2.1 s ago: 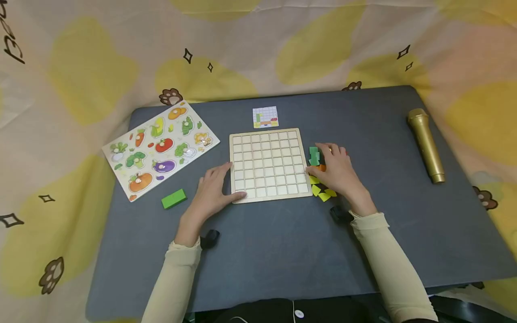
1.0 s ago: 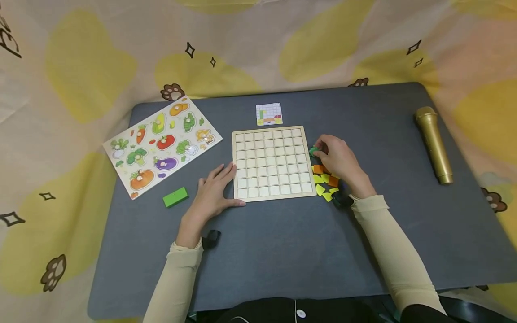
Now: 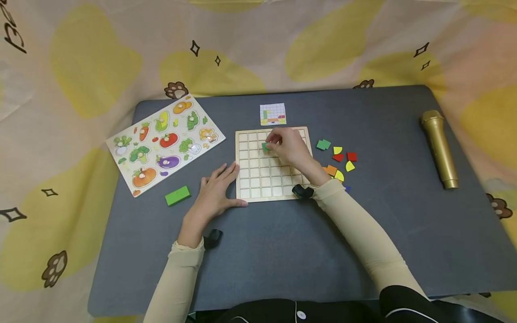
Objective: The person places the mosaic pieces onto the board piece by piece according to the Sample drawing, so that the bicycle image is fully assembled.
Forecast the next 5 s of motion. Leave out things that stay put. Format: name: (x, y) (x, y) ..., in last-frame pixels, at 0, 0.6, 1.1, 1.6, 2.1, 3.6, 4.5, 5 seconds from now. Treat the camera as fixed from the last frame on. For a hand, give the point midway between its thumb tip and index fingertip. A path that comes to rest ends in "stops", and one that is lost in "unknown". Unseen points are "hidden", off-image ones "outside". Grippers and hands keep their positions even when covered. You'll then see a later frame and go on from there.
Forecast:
green square tile: (265, 146) (253, 154) stops
green square tile: (326, 144) (326, 144) (326, 144) (326, 144) (326, 143) (254, 163) stops
right hand: (264, 144) (251, 152) (263, 152) (305, 142) (321, 145) (250, 160) (279, 152) (317, 144)

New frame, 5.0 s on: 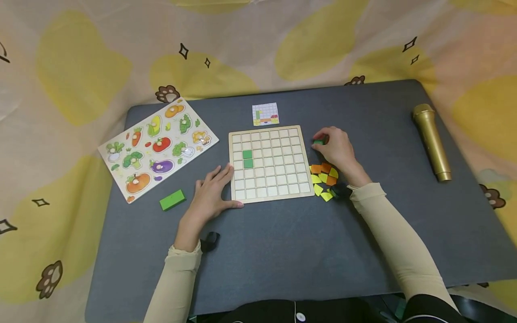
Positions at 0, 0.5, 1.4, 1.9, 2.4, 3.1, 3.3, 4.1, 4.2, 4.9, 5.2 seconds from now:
green square tile: (318, 142) (319, 142) (293, 145) (265, 158) (248, 171) stops
yellow quarter-circle tile: (331, 147) (331, 147) (331, 147) (331, 147) (331, 147) (331, 147) (331, 147) (331, 147) (331, 147) (326, 145) (312, 142)
right hand: (311, 142) (319, 142) (293, 144) (264, 156) (246, 169) (246, 173) (250, 174) (312, 165) (320, 159) (325, 145) (308, 141)

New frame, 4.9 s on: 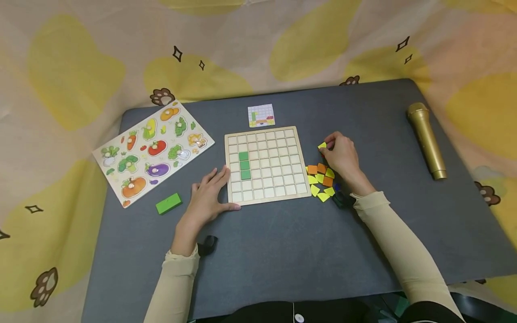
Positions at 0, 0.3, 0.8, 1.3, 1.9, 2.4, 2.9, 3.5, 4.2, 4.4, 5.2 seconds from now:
yellow quarter-circle tile: (322, 145) (307, 142) (266, 144) (252, 155) stops
yellow quarter-circle tile: (340, 163) (340, 163) (340, 163) (340, 163) (340, 163) (340, 163) (340, 161) (329, 159) (263, 164) (243, 177) (235, 188)
right hand: (321, 146) (304, 141) (264, 143) (248, 153) (260, 160) (301, 163) (337, 162) (322, 159) (256, 166) (241, 176) (233, 188)

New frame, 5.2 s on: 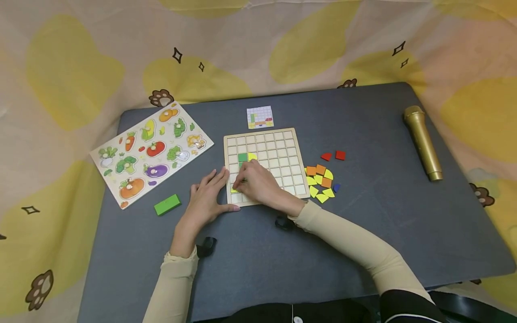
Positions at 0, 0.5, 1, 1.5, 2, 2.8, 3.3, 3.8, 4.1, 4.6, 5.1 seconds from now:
yellow quarter-circle tile: (311, 180) (311, 180) (311, 180) (310, 180) (273, 176) (245, 187) stops
right hand: (232, 189) (268, 185) (308, 181) (307, 181) (270, 175) (241, 186) (254, 189) (295, 193) (311, 196) (308, 199) (312, 201)

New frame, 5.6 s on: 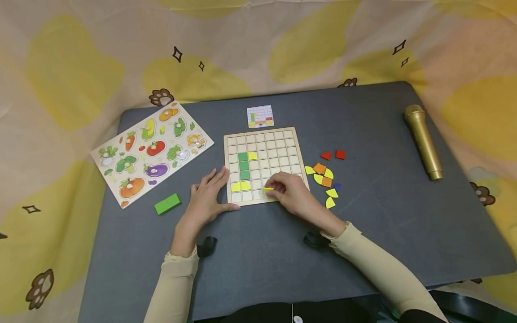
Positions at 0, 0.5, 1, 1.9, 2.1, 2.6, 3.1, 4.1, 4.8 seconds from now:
yellow quarter-circle tile: (268, 189) (235, 195) stops
yellow quarter-circle tile: (330, 203) (330, 203) (330, 203) (331, 200) (332, 201) (319, 201) (281, 189) (245, 195) (246, 195)
right hand: (263, 193) (231, 196) (243, 192) (321, 200) (324, 201) (310, 202) (272, 193) (243, 193) (286, 176)

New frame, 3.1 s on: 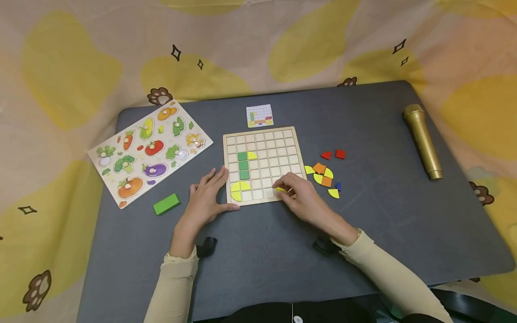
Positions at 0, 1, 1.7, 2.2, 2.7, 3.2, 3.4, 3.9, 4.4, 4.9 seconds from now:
yellow quarter-circle tile: (281, 189) (245, 195) stops
orange square tile: (319, 168) (319, 168) (320, 168) (320, 168) (333, 171) (322, 167) (295, 169) (256, 180) stops
right hand: (272, 193) (243, 193) (286, 175) (309, 168) (323, 170) (316, 166) (292, 167) (251, 180) (264, 177) (314, 164)

